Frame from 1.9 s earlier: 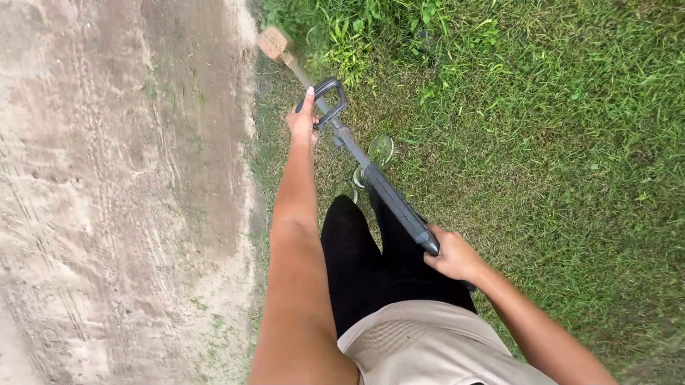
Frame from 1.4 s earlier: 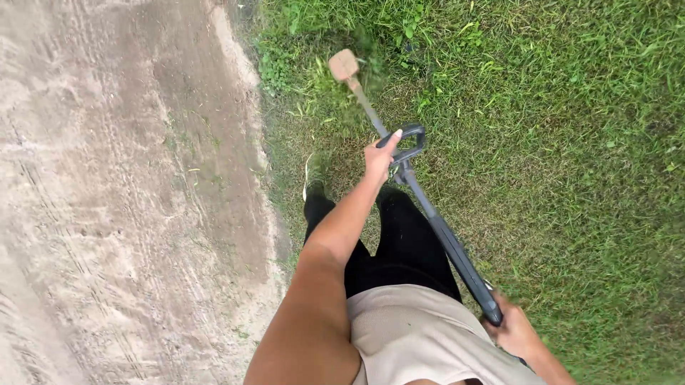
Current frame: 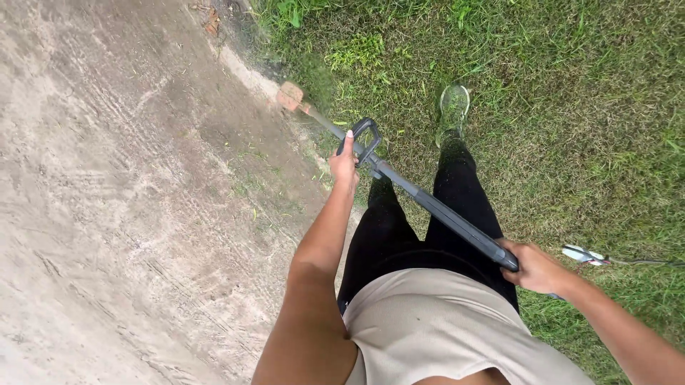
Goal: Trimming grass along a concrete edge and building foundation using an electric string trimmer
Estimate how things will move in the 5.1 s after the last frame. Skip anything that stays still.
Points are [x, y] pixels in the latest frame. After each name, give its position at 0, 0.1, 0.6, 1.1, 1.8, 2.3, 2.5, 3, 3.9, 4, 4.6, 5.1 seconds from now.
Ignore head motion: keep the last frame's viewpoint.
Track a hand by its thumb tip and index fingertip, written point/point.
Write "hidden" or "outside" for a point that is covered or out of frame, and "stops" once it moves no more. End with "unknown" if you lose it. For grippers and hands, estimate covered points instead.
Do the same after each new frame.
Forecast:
electric string trimmer: [398, 181] [414, 189] [478, 182] [496, 154] [388, 157] [427, 162] [447, 163] [495, 155] [473, 135] [453, 138] [439, 155] [436, 139]
left hand: [349, 134]/[347, 142] [363, 138]/[361, 149] [447, 116]/[438, 129] [448, 88]/[438, 94] [332, 98]/[332, 116] [383, 97]/[379, 111] [410, 96]/[402, 108] [475, 88]/[465, 99] [430, 70]/[428, 80] [404, 77]/[398, 92] [397, 97]/[394, 109] [375, 84]/[384, 93]
right hand: [504, 275]/[491, 248] [520, 290]/[505, 262] [569, 322]/[556, 293] [582, 298]/[568, 273] [478, 245]/[474, 229] [505, 278]/[502, 259] [517, 278]/[512, 250] [543, 292]/[540, 264] [550, 258]/[545, 226] [545, 250]/[533, 223] [544, 270]/[529, 239] [524, 274]/[511, 235]

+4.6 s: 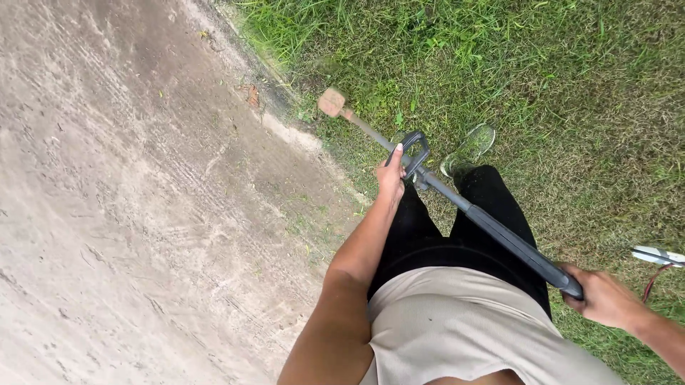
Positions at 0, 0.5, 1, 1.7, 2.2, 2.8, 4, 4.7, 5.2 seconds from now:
electric string trimmer: [447, 194] [439, 182] [371, 165] [405, 152] [450, 147] [526, 122] [529, 159] [577, 140] [561, 56]
left hand: [400, 148]/[400, 158] [376, 143]/[385, 149] [301, 125]/[306, 136] [340, 84]/[340, 102] [400, 62]/[395, 80] [486, 21]/[480, 41] [491, 79]/[479, 95] [582, 29]/[568, 47] outside
right hand: [576, 299]/[555, 267] [551, 305]/[534, 265] [475, 234]/[462, 218] [490, 267]/[484, 239] [509, 275]/[509, 245] [572, 267]/[570, 234] [605, 287]/[592, 264] [618, 301]/[618, 266] [618, 272]/[622, 235]

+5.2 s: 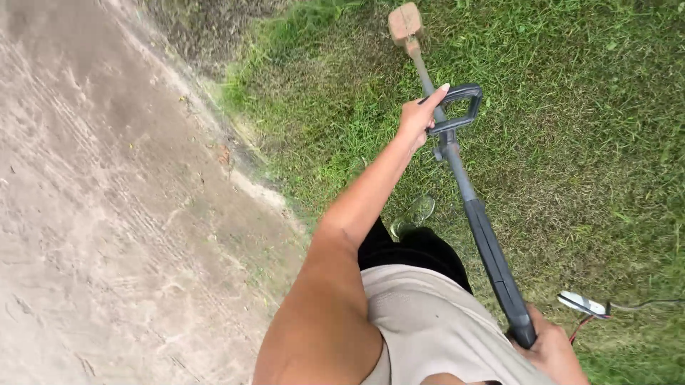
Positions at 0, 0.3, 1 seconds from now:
electric string trimmer: [461, 180] [394, 163] [253, 178]
left hand: [447, 90]/[444, 103] [353, 84]/[360, 97] [203, 150]/[212, 159]
right hand: [510, 339]/[512, 309] [495, 310]/[492, 280] [332, 226]/[333, 210]

